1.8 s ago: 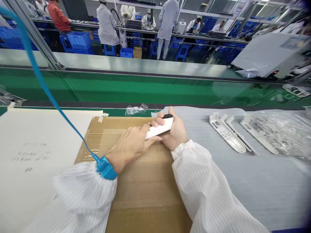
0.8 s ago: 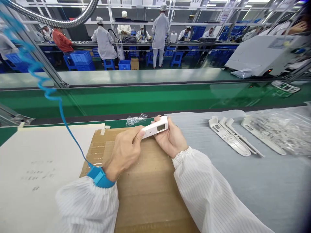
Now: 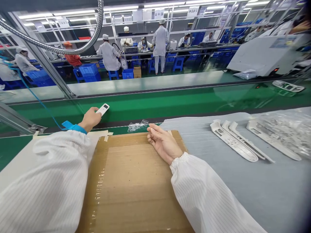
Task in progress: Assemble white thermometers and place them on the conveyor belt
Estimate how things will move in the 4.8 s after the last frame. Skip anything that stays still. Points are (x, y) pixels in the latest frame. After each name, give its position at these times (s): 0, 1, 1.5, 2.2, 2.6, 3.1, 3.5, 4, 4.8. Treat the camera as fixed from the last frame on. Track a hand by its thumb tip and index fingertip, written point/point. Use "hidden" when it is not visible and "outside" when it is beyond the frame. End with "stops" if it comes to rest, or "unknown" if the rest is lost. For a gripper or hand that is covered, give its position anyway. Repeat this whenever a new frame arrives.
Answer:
white thermometer: (101, 112) (19, 117) stops
left hand: (101, 115)/(99, 110) (123, 134)/(123, 130) (122, 132)/(118, 123) (124, 134)/(119, 125) (124, 134)/(119, 125) (124, 134)/(120, 124) (124, 135)/(121, 125) (125, 132)/(121, 127) (124, 132)/(121, 127)
right hand: (151, 128)/(150, 125) (148, 138)/(150, 127) (148, 139)/(151, 127) (148, 139)/(150, 127) (147, 139)/(150, 127) (147, 138)/(150, 127) (148, 139)/(150, 127) (148, 137)/(151, 128) (148, 136)/(150, 128)

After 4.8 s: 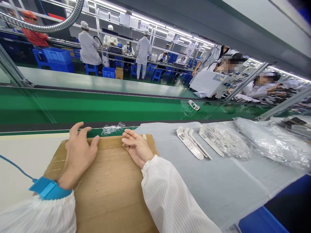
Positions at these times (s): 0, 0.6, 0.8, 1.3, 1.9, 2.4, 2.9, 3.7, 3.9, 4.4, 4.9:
left hand: (97, 135)/(93, 129) (96, 135)/(93, 129) (95, 136)/(93, 129) (95, 136)/(93, 132) (95, 137)/(94, 136) (95, 137)/(95, 138) (94, 138)/(95, 138) (94, 137)/(95, 137) (95, 137)/(95, 137) (90, 136)/(95, 136) (89, 136)/(93, 144)
right hand: (123, 140)/(126, 131) (122, 143)/(126, 131) (122, 143)/(126, 131) (122, 143)/(126, 131) (122, 143)/(126, 131) (122, 142)/(126, 131) (122, 143)/(126, 131) (123, 149)/(125, 132) (122, 145)/(125, 132) stops

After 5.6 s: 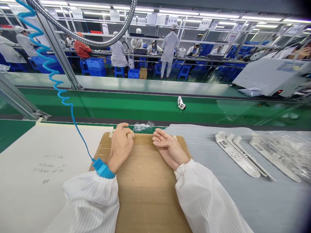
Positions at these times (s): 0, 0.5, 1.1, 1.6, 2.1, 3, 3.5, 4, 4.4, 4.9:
white thermometer body with circuit board: (181, 103) (181, 103) (181, 103) (181, 103) (181, 103) (149, 140) (119, 124) (123, 124) (127, 125) (142, 132)
white plastic thermometer cover: (237, 155) (237, 155) (237, 155) (237, 155) (237, 155) (237, 155) (237, 155) (228, 149) (221, 143) (144, 129)
left hand: (127, 134)/(133, 139) (127, 134)/(130, 134) (128, 133)/(130, 130) (132, 132)/(132, 127) (132, 133)/(133, 129) (149, 142)/(152, 142) (124, 127)/(127, 131) (134, 128)/(133, 130) (144, 133)/(140, 129) (142, 133)/(144, 125)
right hand: (155, 143)/(157, 130) (155, 143)/(157, 130) (155, 143)/(157, 130) (155, 143)/(157, 131) (158, 106)/(161, 102) (163, 132)/(163, 123) (150, 125)/(151, 130) (209, 133)/(197, 126) (215, 125)/(218, 130) (151, 131)/(150, 126)

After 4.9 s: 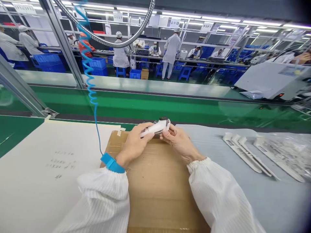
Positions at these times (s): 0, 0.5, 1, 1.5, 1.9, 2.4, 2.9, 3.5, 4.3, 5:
white thermometer body with circuit board: (155, 130) (174, 130) (185, 145) (188, 133) (195, 130) (138, 121) (118, 104) (88, 99) stops
white plastic thermometer cover: (155, 128) (169, 131) (181, 148) (178, 135) (185, 132) (137, 121) (118, 104) (88, 99) stops
white plastic thermometer cover: (259, 158) (259, 158) (259, 158) (259, 158) (259, 158) (259, 158) (259, 158) (259, 158) (259, 158) (260, 150)
left hand: (152, 132)/(153, 124) (161, 136)/(162, 128) (173, 156)/(172, 147) (167, 139)/(163, 126) (167, 138)/(164, 128) (130, 121)/(128, 116) (116, 116)/(115, 111) (138, 132)/(133, 129) stops
right hand: (161, 130)/(158, 126) (171, 127)/(160, 127) (185, 121)/(179, 132) (169, 127)/(158, 129) (171, 125)/(159, 129) (164, 130)/(163, 128) (163, 131)/(162, 128) (161, 134)/(161, 130) (249, 153)/(263, 162) (234, 147)/(236, 148)

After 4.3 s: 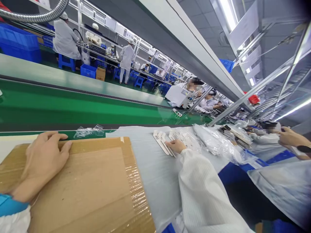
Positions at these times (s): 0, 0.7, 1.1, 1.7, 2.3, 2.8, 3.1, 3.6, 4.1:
white plastic thermometer cover: (166, 143) (161, 142) (155, 143) stops
white plastic thermometer cover: (172, 144) (169, 139) (168, 136) (145, 141) (144, 145) stops
right hand: (166, 143)/(171, 147) (158, 140)/(159, 140) (160, 139)/(165, 144) (139, 143)/(140, 140) (99, 146)/(102, 134) (98, 147)/(101, 135) (97, 146)/(100, 136) (96, 144)/(99, 137) (97, 147)/(99, 137)

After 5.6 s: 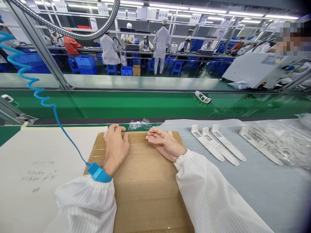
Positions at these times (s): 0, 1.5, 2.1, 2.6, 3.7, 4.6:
white thermometer body with circuit board: (203, 98) (203, 98) (203, 98) (203, 98) (203, 98) (154, 98)
right hand: (149, 141)/(151, 132) (148, 141)/(150, 133) (152, 149)/(146, 138) (154, 146)/(146, 139) (157, 149)/(148, 136) (156, 103)/(157, 99)

